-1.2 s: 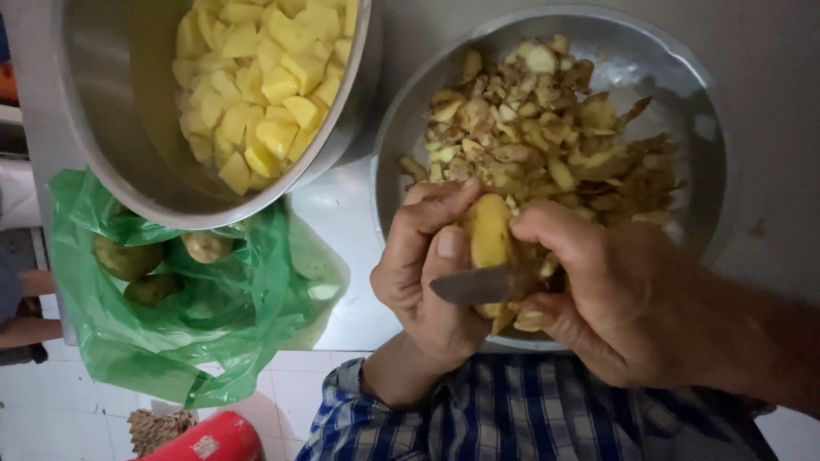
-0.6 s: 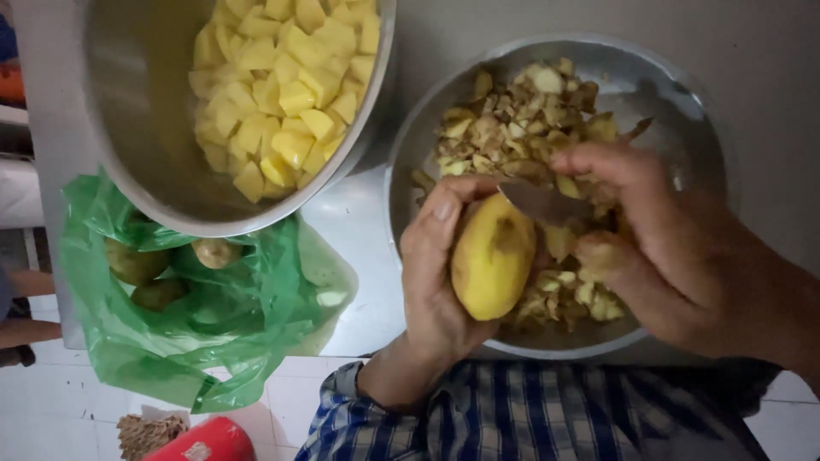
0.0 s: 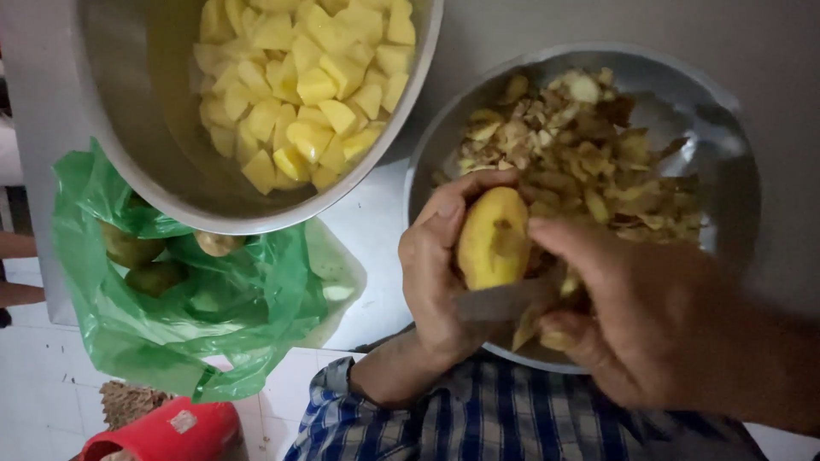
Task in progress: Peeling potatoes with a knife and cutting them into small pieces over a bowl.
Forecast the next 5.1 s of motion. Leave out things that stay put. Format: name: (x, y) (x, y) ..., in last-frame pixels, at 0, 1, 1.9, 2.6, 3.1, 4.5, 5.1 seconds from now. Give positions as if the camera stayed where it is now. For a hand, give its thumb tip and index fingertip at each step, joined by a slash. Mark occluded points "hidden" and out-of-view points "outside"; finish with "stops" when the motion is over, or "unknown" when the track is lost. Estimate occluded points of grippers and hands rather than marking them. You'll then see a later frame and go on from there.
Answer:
partly peeled yellow potato: (495, 243) (513, 246) (519, 254) (501, 239) (509, 257) (500, 263) (500, 280)
small paring knife: (536, 296) (509, 288) (515, 244) (622, 173) (612, 131) (611, 257) (622, 256)
left hand: (494, 226)/(504, 181) (469, 226)/(503, 197) (490, 217)/(522, 197) (466, 180)/(506, 175) (470, 212)/(530, 194) (403, 207)/(526, 201) (387, 283)/(534, 208)
right hand: (555, 316)/(549, 226) (525, 309)/(530, 212) (534, 271)/(535, 216) (608, 221)/(627, 137) (594, 172)/(625, 119) (611, 293)/(605, 225) (628, 295)/(626, 236)

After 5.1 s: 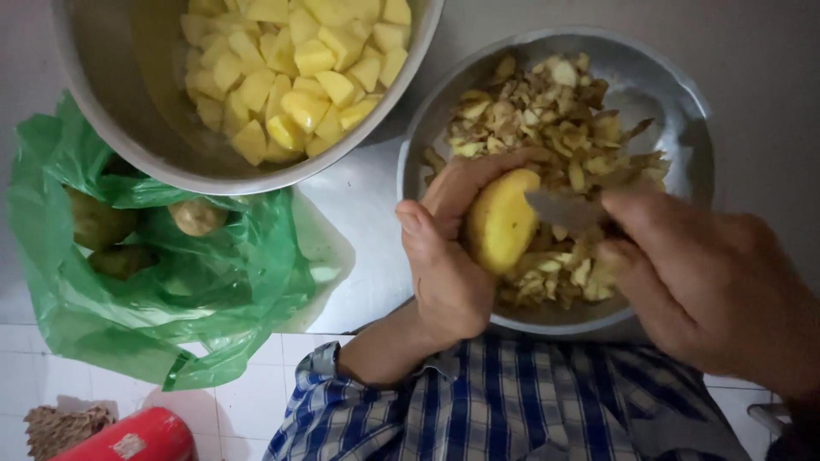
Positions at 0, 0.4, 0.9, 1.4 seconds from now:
partly peeled yellow potato: (504, 220) (509, 221) (506, 220) (533, 233)
small paring knife: (600, 219) (594, 253) (600, 255) (606, 263)
left hand: (402, 215)/(528, 162) (416, 220)/(528, 167) (402, 216)/(527, 162) (453, 233)/(537, 170)
right hand: (607, 254)/(602, 202) (606, 292)/(603, 253) (611, 288)/(600, 248) (615, 295)/(633, 277)

